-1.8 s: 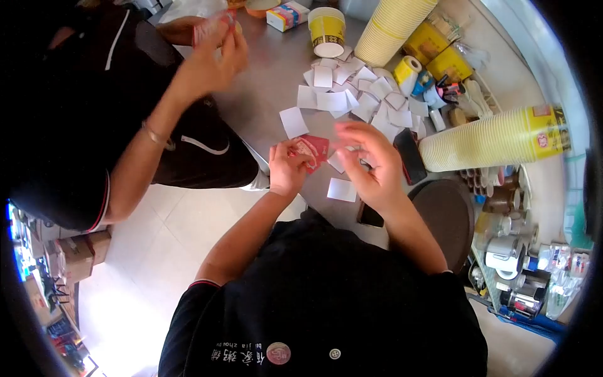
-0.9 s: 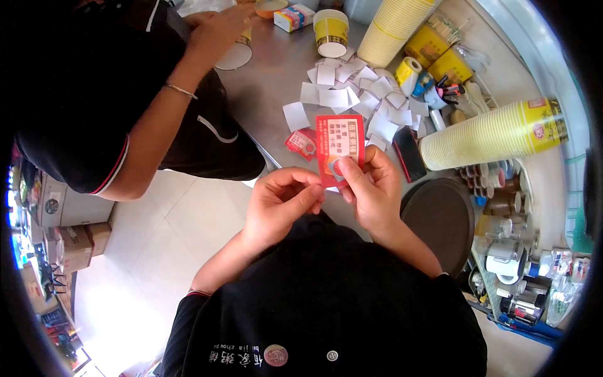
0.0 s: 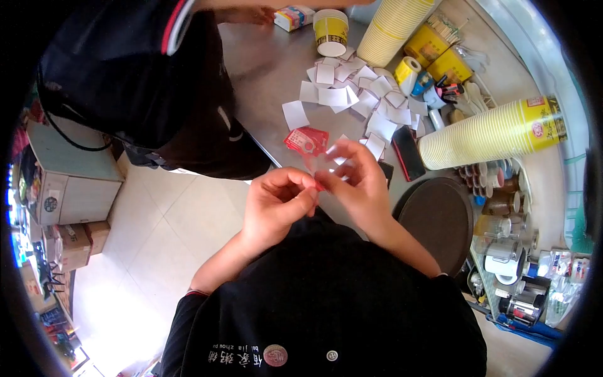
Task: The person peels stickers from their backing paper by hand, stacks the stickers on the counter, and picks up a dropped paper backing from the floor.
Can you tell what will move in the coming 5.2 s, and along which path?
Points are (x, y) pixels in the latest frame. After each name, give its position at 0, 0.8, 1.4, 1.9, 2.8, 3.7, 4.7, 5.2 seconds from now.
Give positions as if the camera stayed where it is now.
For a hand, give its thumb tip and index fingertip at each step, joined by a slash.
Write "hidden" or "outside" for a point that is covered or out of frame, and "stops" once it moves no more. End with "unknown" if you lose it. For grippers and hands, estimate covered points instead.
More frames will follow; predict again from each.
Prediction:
red printed sticker: (318, 170) (326, 182) (373, 104) (313, 105) hidden hidden hidden hidden
red printed sticker: hidden hidden hidden (317, 151) (339, 162) (318, 187) (347, 88) (314, 83)
left hand: (313, 192)/(314, 188) (312, 186)/(312, 182) (327, 166)/(330, 142) (311, 168)/(306, 145) (297, 183)/(308, 174) (304, 196)/(304, 195) (334, 147)/(333, 131) (310, 162)/(318, 153)
right hand: (328, 171)/(335, 156) (340, 172)/(339, 167) (395, 125)/(397, 118) (336, 124)/(341, 114) (344, 155)/(351, 126) (325, 188)/(334, 164) (376, 115)/(379, 106) (342, 106)/(344, 97)

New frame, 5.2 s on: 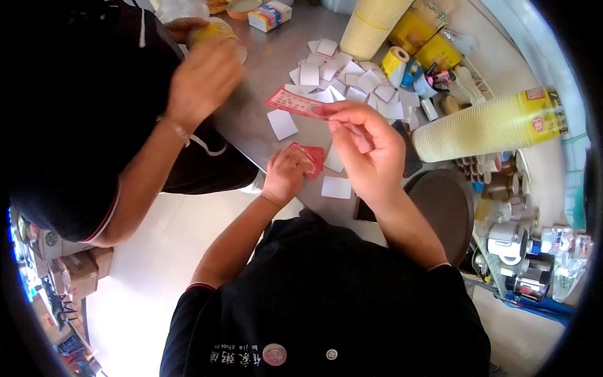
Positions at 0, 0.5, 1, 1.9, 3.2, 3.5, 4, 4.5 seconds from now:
red printed sticker: (301, 157) (302, 180) (338, 157) (328, 162) (323, 168) (326, 165) (305, 175) (351, 159)
left hand: (303, 173)/(311, 163) (294, 178)/(298, 172) (321, 164)/(332, 152) (306, 194)/(311, 188) (308, 200)/(312, 195) (305, 199)/(309, 194) (307, 200)/(309, 197) (302, 197)/(301, 194)
right hand: (333, 128)/(334, 118) (299, 153)/(301, 139) (347, 157)/(356, 139) (341, 170)/(350, 142) (336, 177)/(338, 159) (337, 178)/(341, 158) (321, 200)/(320, 184) (369, 152)/(370, 147)

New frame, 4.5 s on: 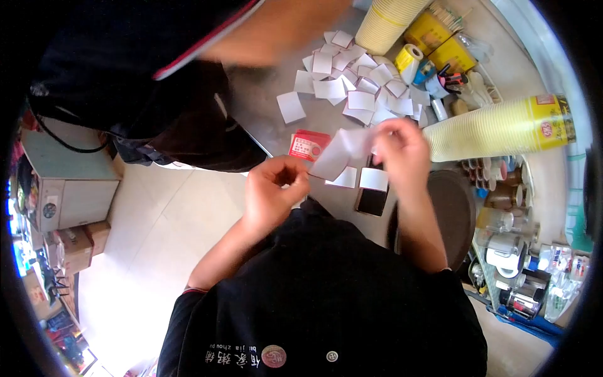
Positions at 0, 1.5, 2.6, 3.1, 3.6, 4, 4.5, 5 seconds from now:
red printed sticker: hidden (324, 161) (315, 178) (336, 158) (389, 98) (354, 86) hidden hidden
red printed sticker: hidden hidden hidden hidden hidden (312, 144) (311, 152) (339, 165)
white backing paper: (330, 162) (378, 140) hidden hidden hidden hidden hidden hidden
white backing paper: hidden hidden hidden (333, 173) (379, 144) (379, 144) hidden hidden
left hand: (304, 176)/(304, 173) (311, 162)/(321, 152) (307, 190)/(310, 188) (312, 190)/(310, 187) (328, 167)/(335, 156) (304, 157)/(311, 146) (307, 151)/(309, 144) (302, 179)/(308, 167)
right hand: (377, 136)/(378, 132) (331, 159)/(325, 159) (327, 174)/(340, 149) (366, 160)/(364, 158) (418, 117)/(414, 107) (383, 110)/(384, 101) (350, 131)/(358, 117) (351, 159)/(346, 164)

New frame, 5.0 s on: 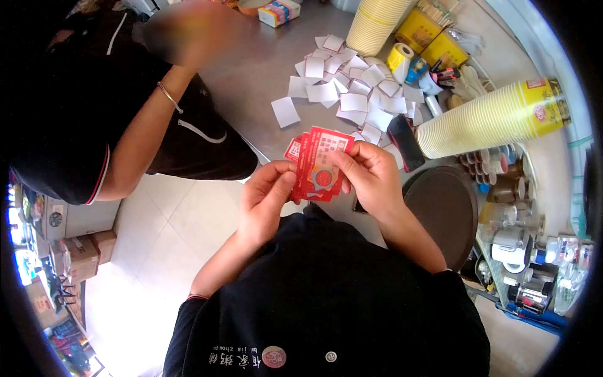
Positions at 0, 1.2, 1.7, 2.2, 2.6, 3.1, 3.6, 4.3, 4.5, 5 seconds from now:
red printed sticker: (325, 162) (333, 152) (314, 154) (318, 172) (413, 94) (322, 75) (278, 83) hidden hidden hidden
red printed sticker: hidden (317, 205) (314, 210) (315, 206) (348, 155) (305, 145) (284, 170) (283, 151) stops
left hand: (290, 178)/(297, 166) (300, 188)/(303, 180) (300, 192)/(302, 184) (304, 194)/(303, 191) (345, 164)/(344, 157) (303, 167)/(304, 165) (274, 176)/(268, 163) (262, 191)/(256, 166) (256, 193)/(263, 178) (254, 195)/(260, 188)
right hand: (336, 155)/(333, 161) (344, 150)/(336, 147) (323, 180)/(329, 160) (340, 174)/(339, 169) (432, 116)/(427, 110) (356, 97)/(358, 87) (305, 95)/(300, 86) (286, 159)/(281, 161) (290, 154)/(284, 156) unknown

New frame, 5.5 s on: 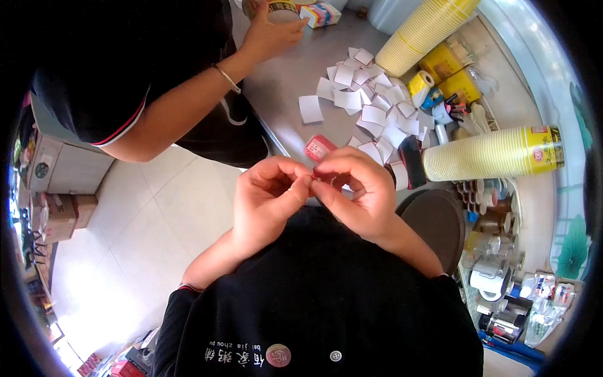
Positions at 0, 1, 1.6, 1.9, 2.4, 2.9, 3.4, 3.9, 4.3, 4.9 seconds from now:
red printed sticker: (320, 176) (388, 89) (385, 95) (382, 107) hidden hidden hidden hidden hidden hidden
red printed sticker: hidden (323, 147) (315, 143) (322, 148) (340, 160) (364, 139) (343, 169) (334, 156) (412, 123) (384, 87)
white backing paper: hidden hidden hidden hidden hidden hidden hidden (337, 138) (367, 150) (393, 158)
left hand: (307, 181)/(308, 177) (343, 174)/(341, 160) (315, 150)/(303, 135) (319, 138)/(316, 132) (328, 158)/(326, 157) (341, 175)/(342, 169) (337, 174)/(339, 170) (335, 174)/(335, 172) (327, 171)/(325, 170) (314, 153)/(298, 127)
right hand: (318, 184)/(323, 169) (410, 106)/(409, 102) (399, 108)/(401, 107) (393, 110)/(396, 106) (349, 162)/(348, 164) (374, 145)/(368, 150) (349, 161)/(353, 146) (351, 171)/(352, 164) (433, 132)/(433, 128) (406, 114)/(409, 107)

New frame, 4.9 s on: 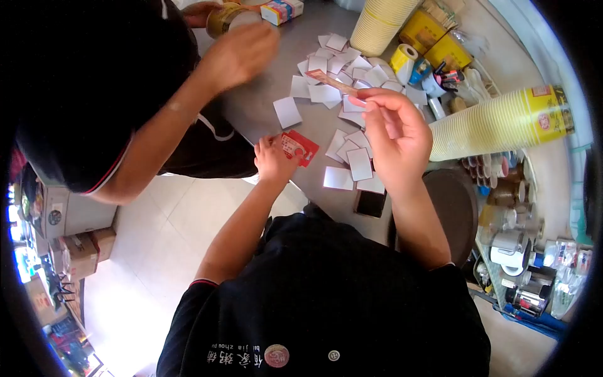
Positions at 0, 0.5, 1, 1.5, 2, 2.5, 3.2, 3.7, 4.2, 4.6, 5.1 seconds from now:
red printed sticker: (297, 147) (290, 147) (285, 142) (307, 169) (321, 159) (301, 177) (304, 174) (290, 144) (274, 149) hidden hidden
left hand: (299, 158)/(278, 134) (295, 152)/(280, 131) (292, 142)/(278, 130) (314, 174)/(298, 133) (302, 194)/(306, 186) (300, 194)/(302, 190) (298, 179)/(300, 176) (242, 189)/(246, 188) (261, 266)/(259, 263) (272, 279)/(259, 274) (258, 278)/(245, 275)
right hand: (369, 108)/(370, 100) (344, 118)/(350, 111) (339, 140)/(348, 125) (320, 162)/(320, 159) (341, 150)/(337, 153) (315, 191)/(319, 165) (319, 180)/(312, 165) (310, 158)/(301, 151) (273, 213)/(263, 210) (296, 230)/(295, 225) (296, 217)/(302, 214)

